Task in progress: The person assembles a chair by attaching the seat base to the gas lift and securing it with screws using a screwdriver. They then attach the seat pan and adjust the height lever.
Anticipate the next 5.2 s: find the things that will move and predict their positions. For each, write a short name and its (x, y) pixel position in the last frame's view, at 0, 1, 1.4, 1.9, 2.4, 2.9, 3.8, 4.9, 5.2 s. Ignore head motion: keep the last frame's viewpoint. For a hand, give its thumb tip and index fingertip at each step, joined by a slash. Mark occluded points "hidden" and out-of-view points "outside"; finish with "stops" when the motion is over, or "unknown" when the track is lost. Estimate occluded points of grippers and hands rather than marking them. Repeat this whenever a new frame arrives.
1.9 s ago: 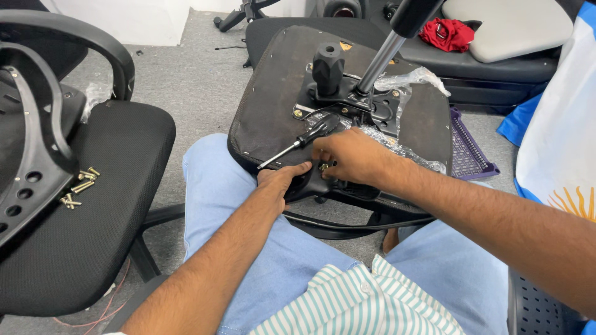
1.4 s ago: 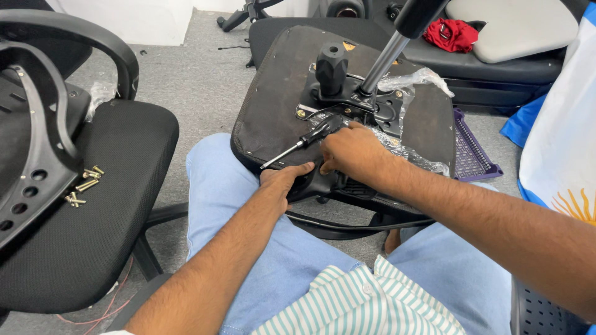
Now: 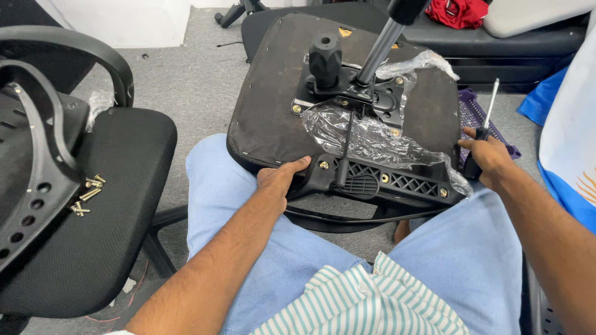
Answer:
black office chair seat with gas lift and armrest: (345, 104) (348, 97) (343, 90) (328, 89) (324, 90) (326, 94) (328, 97) (325, 95) (316, 101)
black-handled screwdriver: (481, 135) (477, 96) (455, 64) (425, 43) (420, 44) (435, 36) (381, 158) (389, 141) (392, 143)
left hand: (308, 160)/(285, 176) (320, 152)/(306, 168) (304, 142)/(301, 170) (300, 150)/(308, 167) (255, 102)/(206, 122) (248, 110)/(227, 140) (252, 111)/(230, 141) (251, 113)/(232, 141) (252, 124)/(238, 155)
right hand: (462, 141)/(460, 130) (459, 108)/(450, 98) (442, 78)/(438, 70) (414, 58)/(415, 59) (410, 59)/(410, 61) (422, 50)/(427, 34) (348, 150)/(380, 148) (353, 145)/(375, 140) (358, 148)/(376, 138)

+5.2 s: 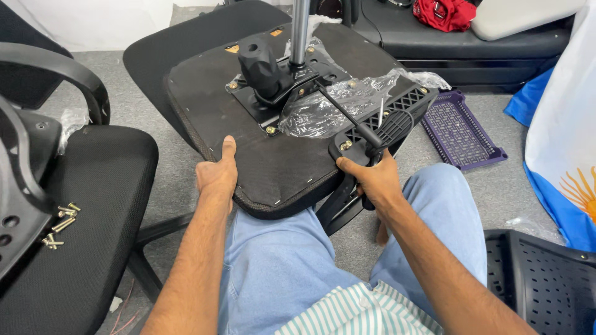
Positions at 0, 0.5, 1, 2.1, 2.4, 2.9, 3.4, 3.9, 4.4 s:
black office chair seat with gas lift and armrest: (296, 114) (277, 115) (278, 114) (270, 114) stops
black-handled screwdriver: (375, 154) (371, 144) (372, 141) (421, 169) (455, 144) (455, 82) (421, 90) (418, 86) (408, 82)
left hand: (231, 140)/(221, 170) (224, 151)/(194, 187) (258, 139)/(227, 112) (267, 84)/(238, 68) (265, 87)/(238, 69) (249, 86)/(262, 47) (300, 110)/(299, 103) (290, 103)/(291, 96) (280, 100)/(277, 80)
right hand: (339, 161)/(360, 149) (338, 157)/(352, 145) (339, 156)/(351, 146) (425, 156)/(410, 155) (450, 168)/(463, 141) (440, 86)/(481, 35) (422, 99)/(452, 40) (421, 93)/(446, 33) (410, 90)/(426, 28)

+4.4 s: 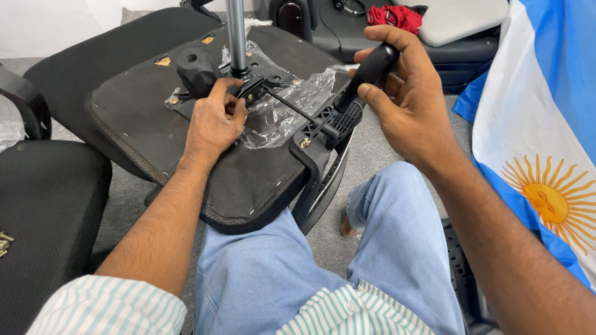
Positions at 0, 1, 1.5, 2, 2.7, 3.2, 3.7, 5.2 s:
black-handled screwdriver: (359, 84) (340, 75) (329, 81) (323, 83) (327, 81) (320, 84) (323, 79) (316, 85)
right hand: (362, 91)/(370, 34) (337, 59)/(349, 12) (339, 59)/(342, 13) (333, 65)/(342, 31) (324, 65)/(351, 31) (322, 80)/(340, 36) (324, 75)/(337, 27) (315, 80)/(329, 30)

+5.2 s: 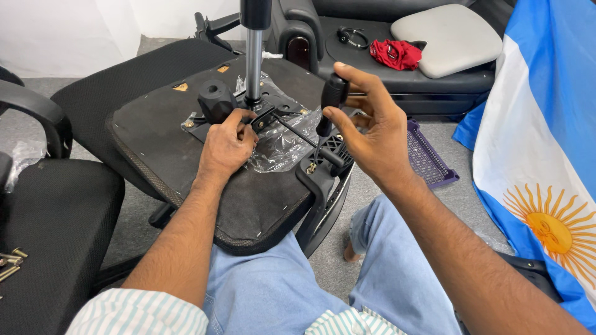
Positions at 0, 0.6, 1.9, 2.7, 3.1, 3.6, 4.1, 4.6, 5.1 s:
black-handled screwdriver: (328, 116) (340, 114) (334, 112) (334, 115) (328, 117) (336, 113) (354, 100) (386, 187) (351, 222)
right hand: (327, 112)/(341, 69) (332, 104)/(356, 66) (331, 104)/(350, 60) (329, 116)/(355, 70) (321, 118)/(343, 69) (326, 107)/(354, 65) (349, 94)/(387, 65) (344, 160)/(363, 159) (314, 197)/(338, 173)

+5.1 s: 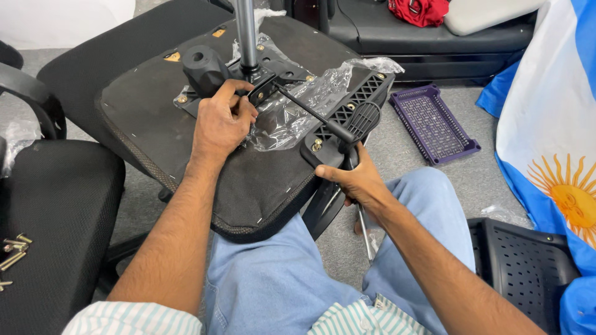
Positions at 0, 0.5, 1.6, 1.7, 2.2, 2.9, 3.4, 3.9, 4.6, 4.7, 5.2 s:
brass screw: (318, 144) (318, 144) (323, 138) (325, 139) (326, 140) (322, 136) (317, 127) (319, 125) (324, 135) stops
left hand: (246, 99)/(251, 89) (248, 99)/(252, 89) (325, 144)/(329, 130) (323, 144)/(327, 138) (323, 145)/(325, 138) (318, 136)/(324, 126) (313, 130)/(317, 122) (316, 126)/(320, 117) (322, 137)/(329, 128) (322, 137)/(329, 129) (323, 143)/(331, 137)
right hand: (317, 172)/(343, 145) (321, 182)/(349, 140) (320, 183)/(338, 146) (320, 183)/(339, 146) (321, 182)/(340, 144) (323, 184)/(340, 146) (339, 162)/(347, 137) (338, 163)/(347, 138) (337, 168)/(344, 141) stops

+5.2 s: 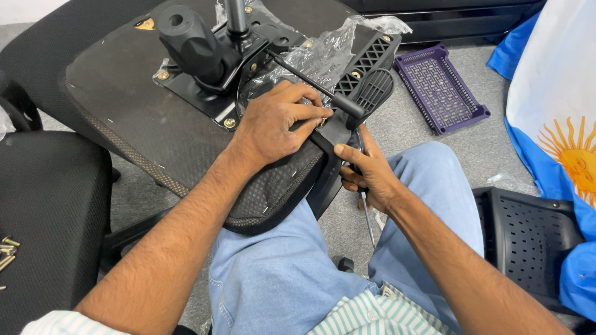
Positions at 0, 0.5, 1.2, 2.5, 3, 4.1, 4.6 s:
black-handled screwdriver: (362, 189) (363, 188) (363, 190) (349, 152) (410, 62) (323, 44) (322, 45)
brass screw: (323, 120) (323, 122) hidden (302, 126) stops
left hand: (321, 123)/(330, 116) (321, 125)/(327, 118) (331, 130)/(316, 114) (225, 64)/(174, 70) (229, 76)/(169, 74) (227, 76)/(177, 76) (228, 75)/(177, 75)
right hand: (337, 150)/(343, 117) (337, 150)/(347, 118) (337, 149)/(345, 118) (342, 139)/(344, 140) (402, 81)/(393, 10) (319, 37)/outside (312, 34)/outside

